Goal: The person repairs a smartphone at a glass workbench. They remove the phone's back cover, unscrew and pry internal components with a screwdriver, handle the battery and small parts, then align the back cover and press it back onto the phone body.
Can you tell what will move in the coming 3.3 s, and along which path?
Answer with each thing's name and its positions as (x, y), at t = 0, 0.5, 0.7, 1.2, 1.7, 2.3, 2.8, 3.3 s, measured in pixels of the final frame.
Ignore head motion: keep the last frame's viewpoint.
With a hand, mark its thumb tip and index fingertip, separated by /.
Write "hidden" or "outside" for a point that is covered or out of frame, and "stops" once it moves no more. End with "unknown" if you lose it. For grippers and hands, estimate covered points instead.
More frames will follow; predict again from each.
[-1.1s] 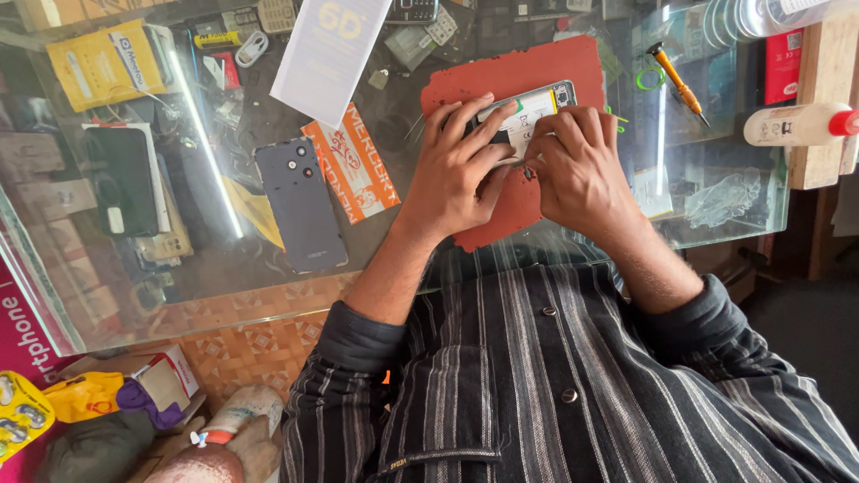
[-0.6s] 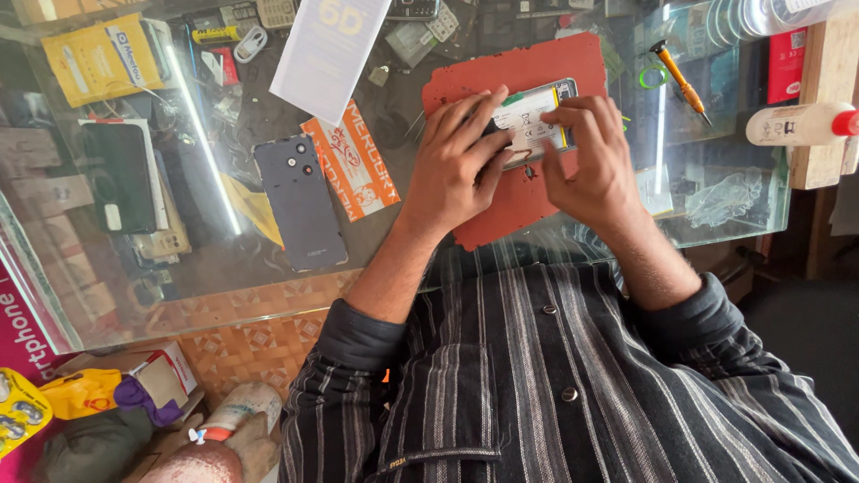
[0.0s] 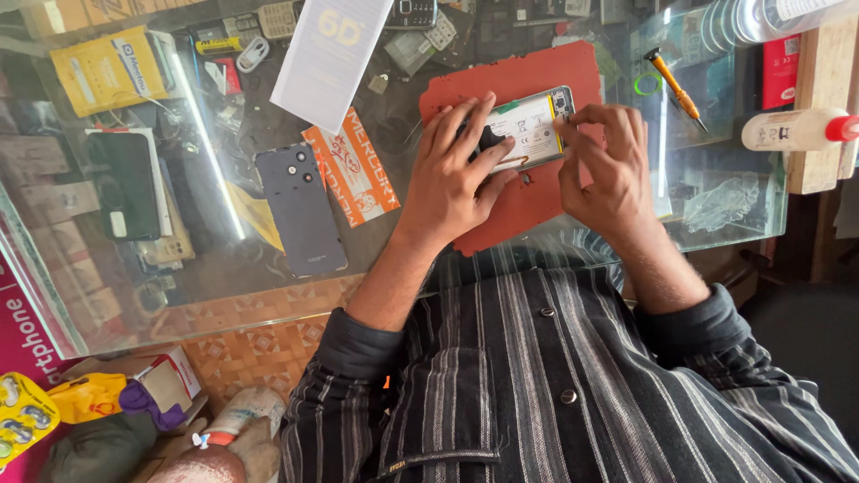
dark grey phone back cover: (301, 209) (301, 209) (301, 209) (301, 209) (301, 209) (298, 205) (326, 216) (410, 203)
left hand: (512, 176)/(507, 143) (509, 179)/(503, 141) (501, 171)/(497, 139) (506, 165)/(506, 135) (506, 169)/(512, 114) (332, 188)/(264, 179) (341, 203)/(290, 185) (374, 180)/(378, 214)
right hand: (574, 156)/(554, 123) (576, 171)/(552, 133) (556, 170)/(543, 136) (563, 176)/(545, 139) (574, 166)/(557, 135) (614, 145)/(608, 124) (637, 134)/(643, 116) (499, 235)/(490, 206)

